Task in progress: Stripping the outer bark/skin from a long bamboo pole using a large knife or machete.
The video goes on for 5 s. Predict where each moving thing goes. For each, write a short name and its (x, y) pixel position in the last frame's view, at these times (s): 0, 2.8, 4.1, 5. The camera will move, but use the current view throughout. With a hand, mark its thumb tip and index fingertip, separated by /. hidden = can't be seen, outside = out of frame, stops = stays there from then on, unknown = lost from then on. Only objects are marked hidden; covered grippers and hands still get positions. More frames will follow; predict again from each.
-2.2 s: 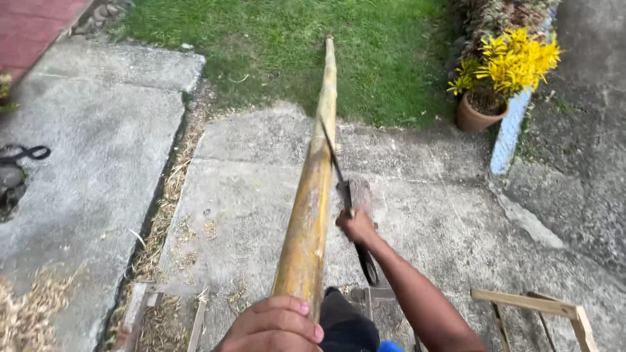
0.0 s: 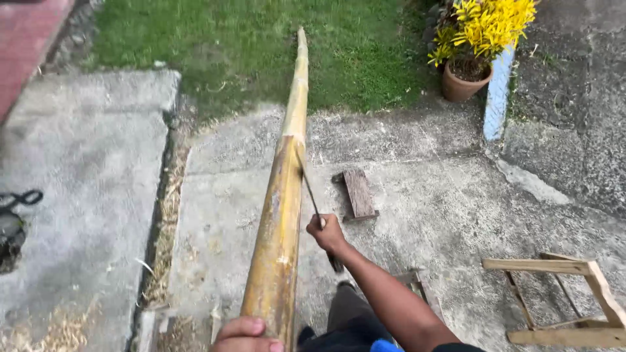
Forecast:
machete: (314, 203) (328, 215) (315, 230) (321, 206)
left hand: (275, 348)/outside outside outside outside
right hand: (307, 226)/(315, 233) (329, 254)/(333, 260) (318, 265)/(323, 269) (319, 262)/(322, 266)

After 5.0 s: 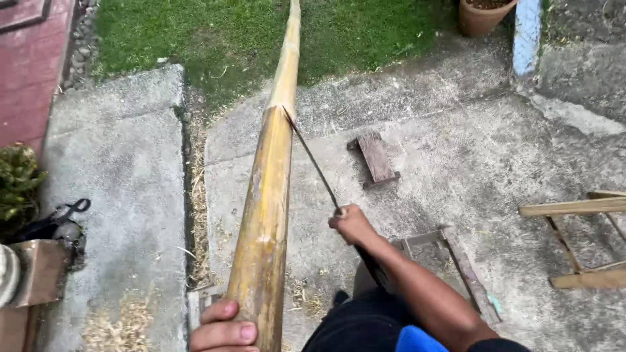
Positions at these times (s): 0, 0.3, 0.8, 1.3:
long bamboo pole: (273, 161) (273, 164) (272, 165) (262, 170)
machete: (324, 179) (317, 186) (303, 218) (291, 255)
left hand: (257, 342)/(250, 340) (242, 334)/(244, 339) (259, 351)/outside (211, 351)/(214, 345)
right hand: (328, 235)/(332, 238) (328, 236)/(333, 239) (318, 241)/(323, 241) (312, 256)/(319, 254)

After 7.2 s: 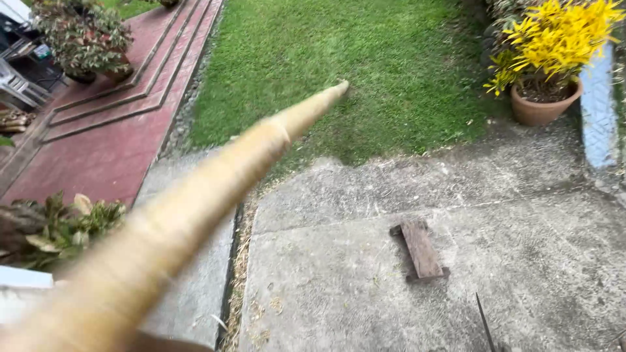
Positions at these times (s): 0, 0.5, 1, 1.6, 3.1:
long bamboo pole: hidden hidden hidden (279, 304) (298, 292)
machete: hidden (478, 330) (356, 331) (362, 307) (358, 343)

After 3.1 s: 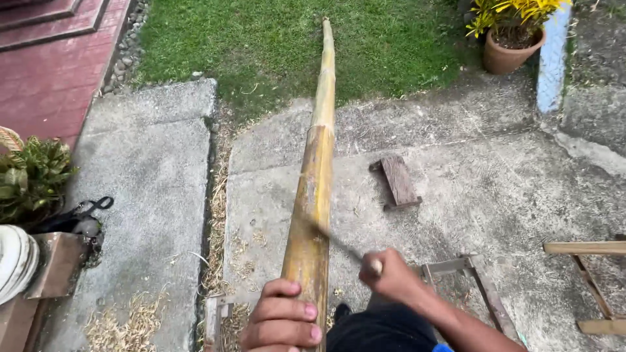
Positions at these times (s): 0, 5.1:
machete: (340, 245) (347, 209)
right hand: (362, 267)/(370, 272) (341, 247)/(352, 254)

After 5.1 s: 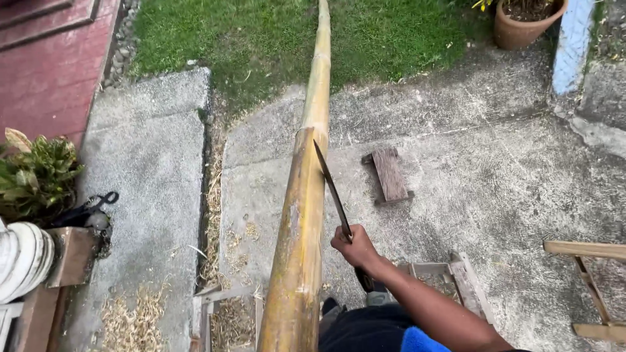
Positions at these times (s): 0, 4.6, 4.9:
machete: (337, 203) (349, 184) (346, 192)
right hand: (332, 242)/(343, 249) (339, 223)/(345, 231) (345, 229)/(351, 233)

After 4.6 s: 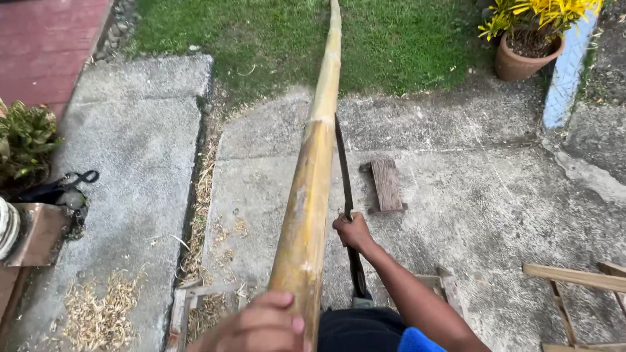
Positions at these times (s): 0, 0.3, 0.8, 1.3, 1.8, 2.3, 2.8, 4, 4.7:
long bamboo pole: (313, 166) (307, 173) (295, 161) (303, 171) (290, 175) (291, 181) (282, 180) stops
machete: (346, 186) (343, 193) (344, 201) (348, 217) (337, 211) (330, 200) (320, 220) (326, 219) (336, 196)
left hand: outside/(306, 347) (318, 268)/(323, 241) (320, 212)/(275, 208) (314, 289)/(305, 249) (309, 260)/(261, 256) (312, 269)/(270, 261) (310, 274)/(272, 261) (310, 278)/(272, 262) (311, 282)/(272, 268)
right hand: (334, 224)/(339, 231) (339, 229)/(345, 234) (346, 242)/(352, 246) (350, 256)/(358, 264) (329, 247)/(343, 261) (334, 233)/(340, 238) (342, 244)/(351, 251) (334, 246)/(341, 253) (333, 236)/(337, 240)

